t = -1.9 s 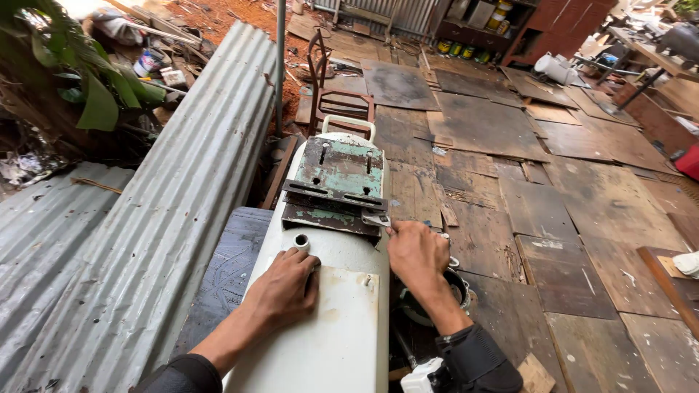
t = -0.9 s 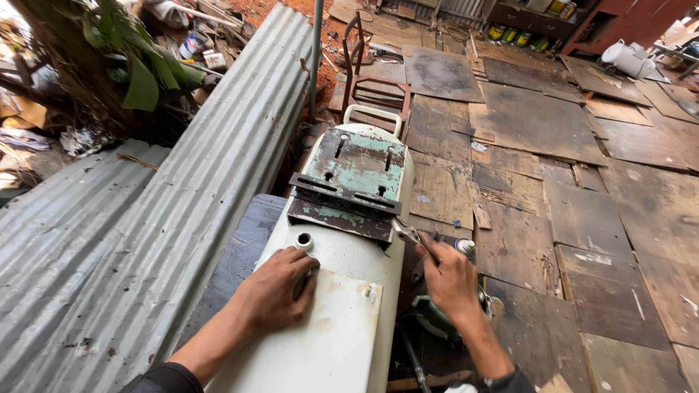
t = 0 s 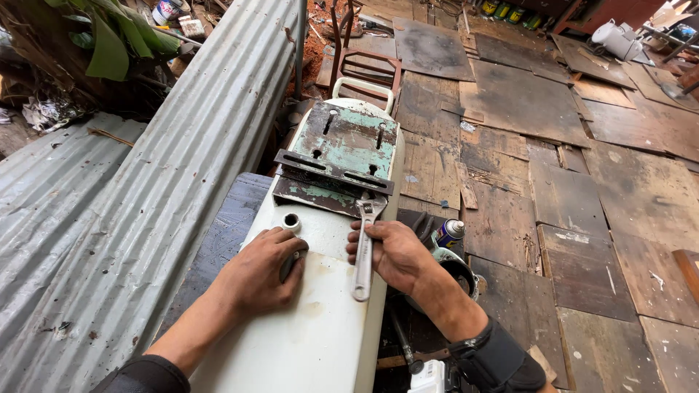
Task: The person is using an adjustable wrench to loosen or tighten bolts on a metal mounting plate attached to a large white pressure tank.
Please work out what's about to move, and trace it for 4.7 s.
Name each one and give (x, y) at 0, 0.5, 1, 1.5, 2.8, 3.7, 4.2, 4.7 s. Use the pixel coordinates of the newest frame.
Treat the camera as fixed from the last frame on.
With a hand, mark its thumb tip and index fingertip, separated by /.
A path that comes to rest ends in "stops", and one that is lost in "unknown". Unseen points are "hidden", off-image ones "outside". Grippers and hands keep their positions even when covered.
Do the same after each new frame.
silver adjustable wrench: (365, 246) (350, 240) (359, 244) (370, 256) (403, 369) (389, 372) (385, 369) (385, 383)
left hand: (300, 264)/(303, 251) (300, 262)/(302, 251) (296, 265)/(295, 259) (298, 267)/(299, 257) (292, 264)/(297, 248) (294, 265)/(296, 251) (341, 357)/(370, 304) outside
right hand: (369, 222)/(353, 228) (358, 213)/(347, 218) (357, 212)/(354, 216) (374, 216)/(365, 229) (406, 365)/(383, 355) (392, 364)/(372, 352) (384, 372)/(367, 350) outside/(370, 370)

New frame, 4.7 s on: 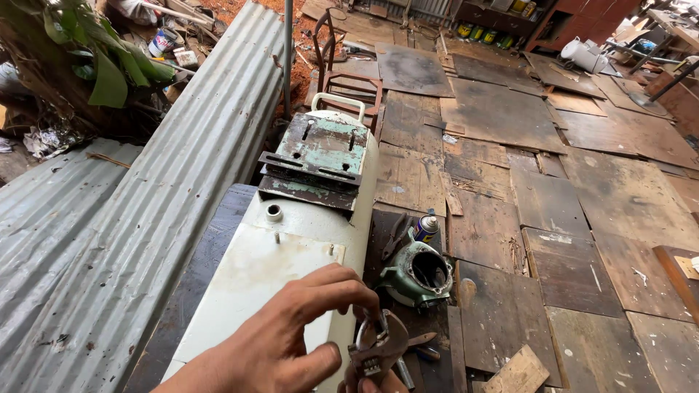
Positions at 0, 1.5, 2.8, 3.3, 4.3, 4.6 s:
silver adjustable wrench: (375, 360) (341, 232) (336, 226) (357, 224) (407, 203) (432, 232)
left hand: (327, 353)/(370, 312) (304, 240)/(291, 206) (305, 241)/(290, 208) stops
right hand: (368, 374)/(360, 350) (341, 203)/(338, 207) (346, 196)/(336, 207) (353, 206)/(350, 210) (409, 200)/(412, 210) (428, 218)/(420, 233)

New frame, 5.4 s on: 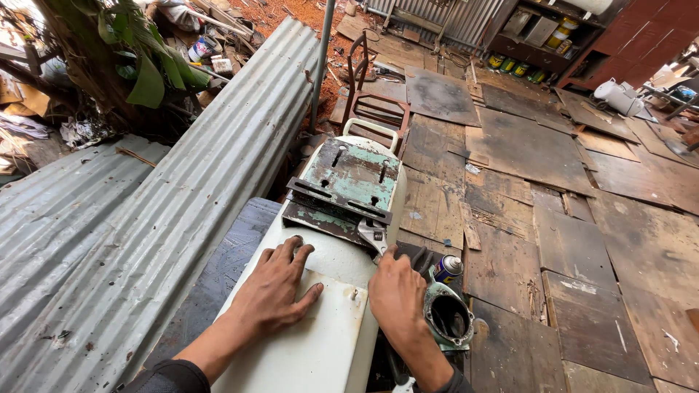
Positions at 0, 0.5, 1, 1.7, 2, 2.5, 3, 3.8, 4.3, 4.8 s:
silver adjustable wrench: (388, 264) (388, 263) (400, 264) (396, 298) (394, 297) (389, 293) (385, 265) (395, 253) (395, 264) (393, 275)
right hand: (382, 268)/(396, 248) (383, 267)/(392, 253) (397, 268)/(403, 252) (399, 318)/(395, 272) (394, 320)/(393, 277) (384, 299)/(398, 271) (381, 268)/(392, 252) (394, 256)/(396, 243) (390, 267)/(395, 247) (392, 293)/(391, 250)

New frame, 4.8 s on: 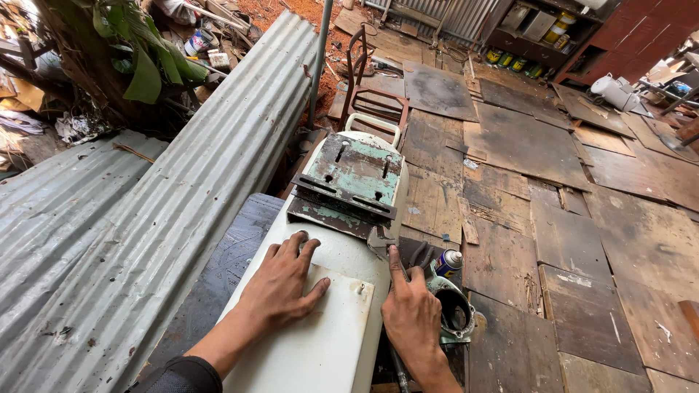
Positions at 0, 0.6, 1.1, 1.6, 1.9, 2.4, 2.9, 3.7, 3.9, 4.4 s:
silver adjustable wrench: (398, 271) (396, 270) (395, 268) (393, 273) (393, 273) (390, 268) (394, 254) (391, 265) (392, 263) (391, 258)
right hand: (397, 289)/(395, 246) (392, 293)/(390, 250) (392, 295)/(390, 248) (390, 295)/(389, 247) (388, 291)/(386, 247) (383, 282)/(386, 237) (385, 256)/(393, 241) (387, 272)/(390, 236) (386, 268)/(397, 235) (384, 257)/(392, 237)

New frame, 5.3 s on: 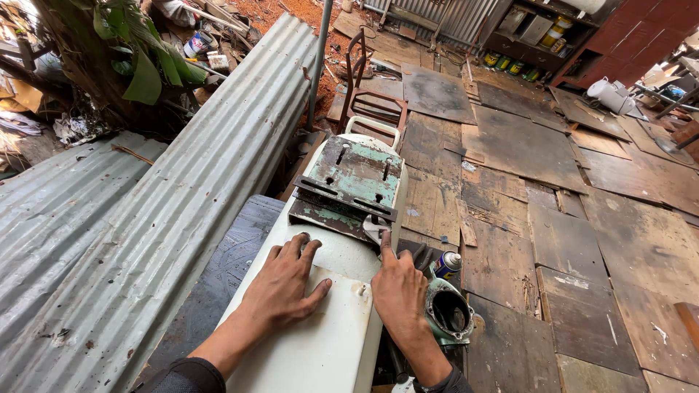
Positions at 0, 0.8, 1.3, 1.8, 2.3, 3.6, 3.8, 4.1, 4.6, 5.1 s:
right hand: (388, 267)/(388, 230) (387, 260)/(383, 235) (387, 264)/(385, 231) (387, 262)/(385, 233) (386, 255)/(386, 243) (378, 252)/(383, 249) (376, 248)/(384, 253) (394, 247)/(401, 241) (394, 253)/(403, 252) (382, 257)/(391, 263)

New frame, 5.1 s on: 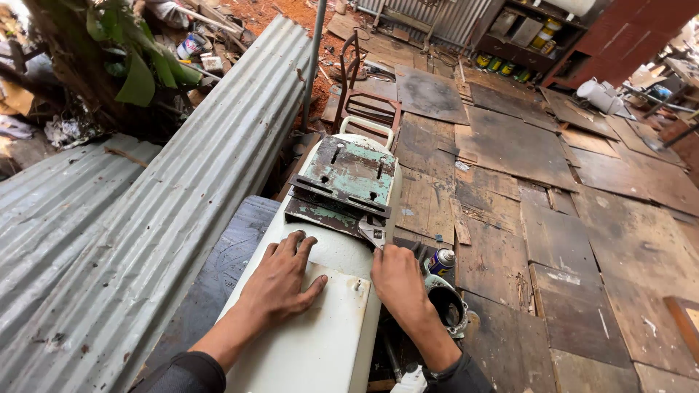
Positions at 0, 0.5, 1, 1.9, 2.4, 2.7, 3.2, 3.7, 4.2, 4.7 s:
silver adjustable wrench: (388, 258) (365, 261) (340, 256) (358, 253) (367, 256) (369, 257) (359, 253) (347, 244) stops
left hand: (323, 280)/(308, 239) (323, 282)/(309, 238) (323, 285)/(311, 240) (321, 285)/(315, 261) (315, 277)/(303, 246) (310, 277)/(298, 258) stops
right hand: (376, 252)/(385, 258) (358, 245)/(365, 252) (341, 244)/(344, 240) (358, 246)/(360, 241) (362, 252)/(374, 251) (360, 257)/(375, 257) (352, 248)/(366, 255) (336, 249)/(353, 250) (337, 278)/(341, 265) (332, 277)/(339, 252)

